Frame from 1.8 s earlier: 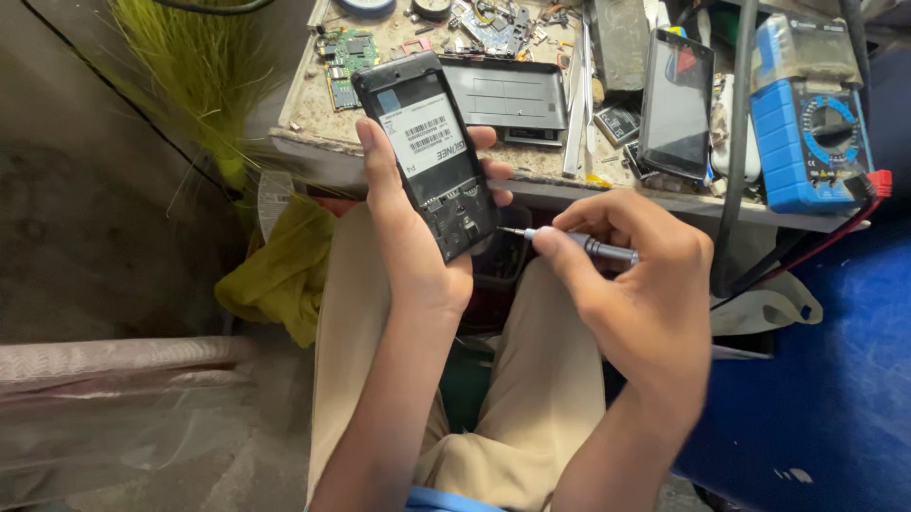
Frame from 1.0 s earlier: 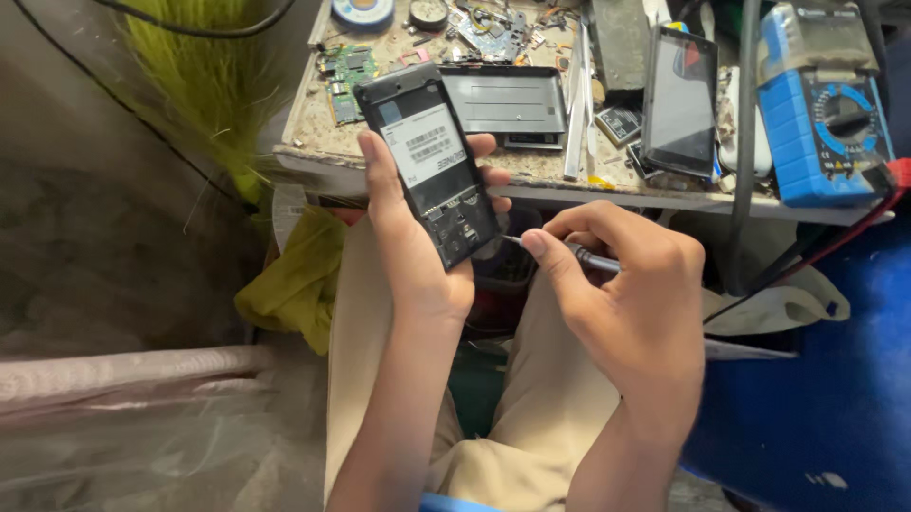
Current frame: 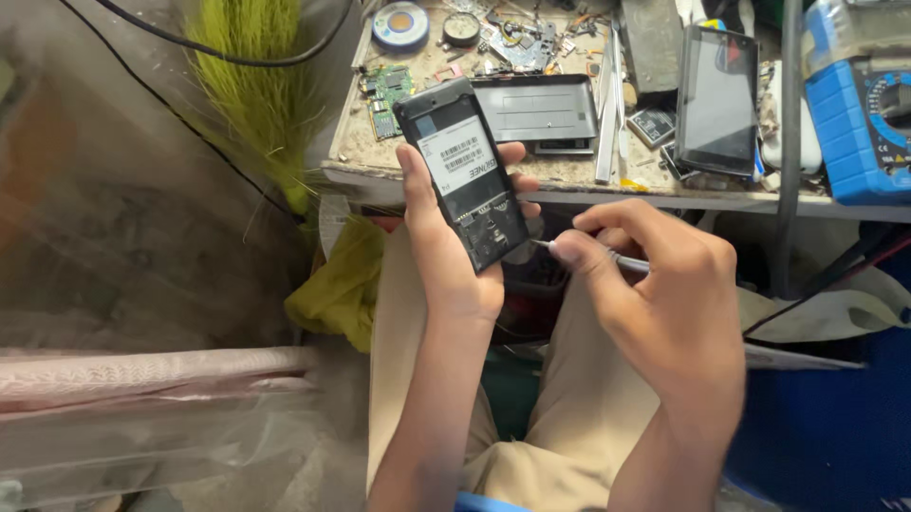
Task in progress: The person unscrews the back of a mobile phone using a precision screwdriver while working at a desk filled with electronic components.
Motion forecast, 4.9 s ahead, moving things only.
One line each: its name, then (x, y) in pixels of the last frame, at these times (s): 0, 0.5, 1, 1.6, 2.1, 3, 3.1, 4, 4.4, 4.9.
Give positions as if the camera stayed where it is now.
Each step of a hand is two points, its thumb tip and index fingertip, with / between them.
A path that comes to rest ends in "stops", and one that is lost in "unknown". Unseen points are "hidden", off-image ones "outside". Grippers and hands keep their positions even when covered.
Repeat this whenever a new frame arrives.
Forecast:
right hand: (569, 242)/(585, 221) (566, 248)/(579, 222) (570, 264)/(580, 226) (571, 233)/(586, 222) (557, 261)/(571, 234) (568, 219)/(585, 218) (563, 240)/(582, 220) (567, 235)/(577, 234) (557, 257)/(568, 239) (556, 270)/(563, 240)

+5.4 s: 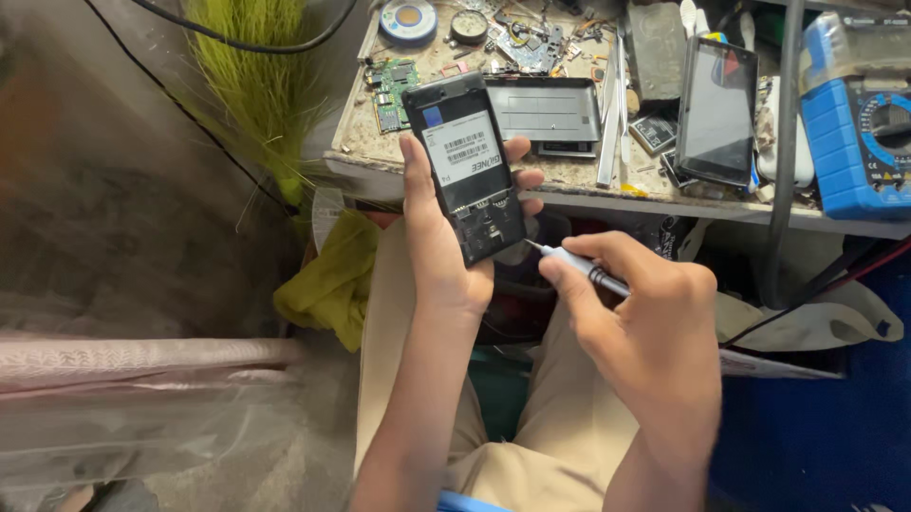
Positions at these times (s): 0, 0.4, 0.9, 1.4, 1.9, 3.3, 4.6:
black phone with exposed back and white label: (464, 168) (466, 169) (464, 166) (464, 169) (466, 170) (555, 223) (558, 207)
silver precision screwdriver: (584, 266) (666, 222) (625, 149) (616, 147) (620, 149) (665, 178) (659, 196)
left hand: (398, 147)/(482, 121) (394, 147)/(482, 118) (395, 148)/(480, 117) (395, 150)/(481, 120) (396, 151)/(482, 120) (570, 194)/(589, 187) (548, 198)/(559, 186)
right hand: (549, 263)/(565, 243) (634, 221)/(656, 196) (596, 139)/(617, 125) (592, 138)/(607, 126) (596, 139)/(610, 127) (667, 156)/(645, 174) (662, 178)/(645, 183)

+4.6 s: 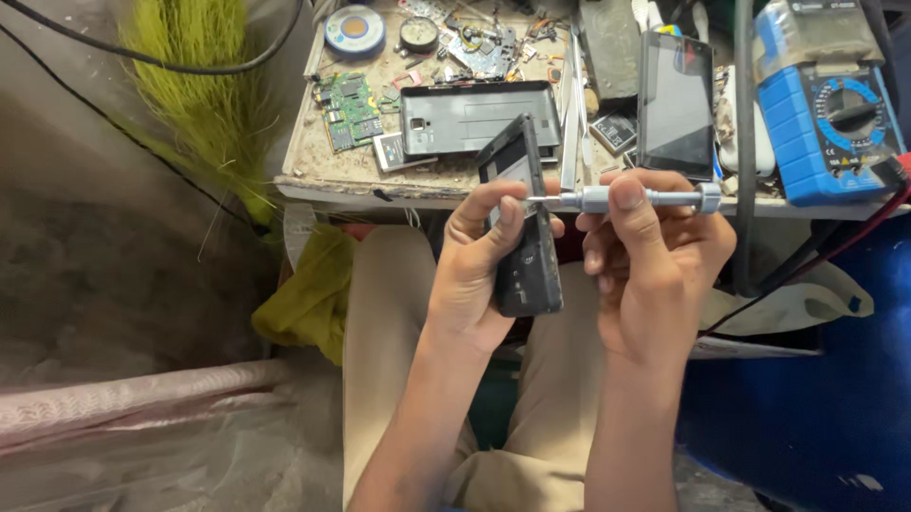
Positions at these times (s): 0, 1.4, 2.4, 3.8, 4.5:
black phone with exposed back and white label: (522, 215) (472, 208) (470, 200) (451, 201) (440, 198)
silver precision screwdriver: (623, 199) (574, 190) (567, 190) (656, 200) (594, 203)
left hand: (510, 206)/(521, 192) (490, 201)/(483, 182) (509, 197)/(469, 152) (369, 176)/(417, 104) (357, 181)/(396, 106)
right hand: (624, 182)/(608, 185) (573, 188)/(617, 152) (579, 180)/(598, 152) (619, 214)/(773, 162) (569, 207)/(675, 143)

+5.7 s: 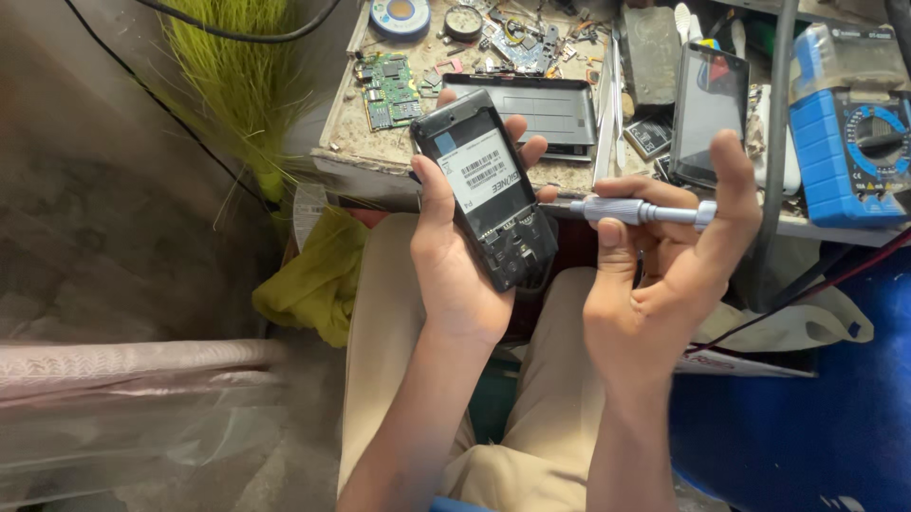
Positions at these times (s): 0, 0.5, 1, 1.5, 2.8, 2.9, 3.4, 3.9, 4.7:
silver precision screwdriver: (631, 210) (589, 226) (592, 231) (590, 231) (586, 238) (587, 237) (584, 239) (588, 243) (593, 236)
left hand: (409, 165)/(451, 95) (412, 164)/(450, 97) (414, 163)/(451, 96) (416, 164)/(453, 96) (427, 166)/(453, 100) (425, 166)/(453, 99) (426, 164)/(455, 100) (429, 168)/(457, 101) (439, 170)/(460, 105)
right hand: (606, 215)/(719, 160) (564, 229)/(681, 158) (563, 233)/(684, 162) (562, 231)/(665, 159) (550, 231)/(619, 182) (549, 236)/(614, 190) (554, 251)/(609, 209) (562, 244)/(606, 217) (562, 231)/(613, 209)

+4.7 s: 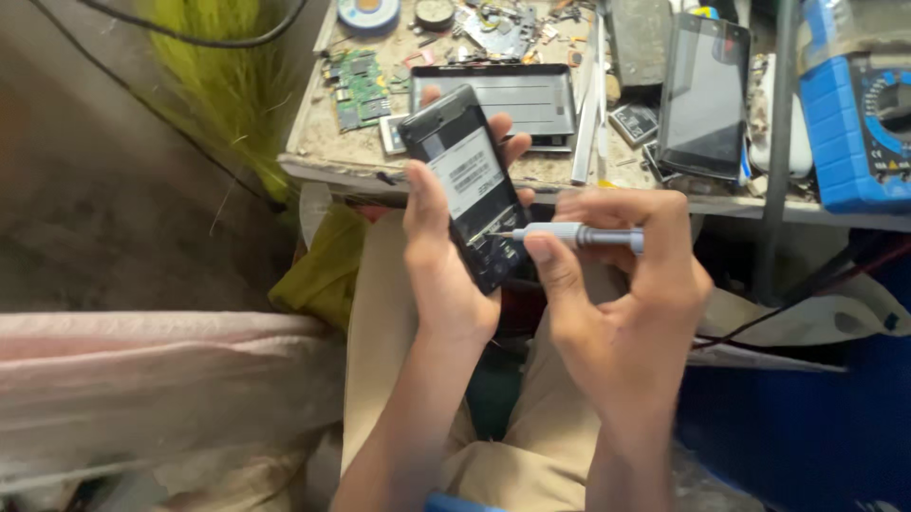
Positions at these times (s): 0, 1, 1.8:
right hand: (538, 230)/(591, 205) (541, 239)/(593, 214) (565, 253)/(592, 209)

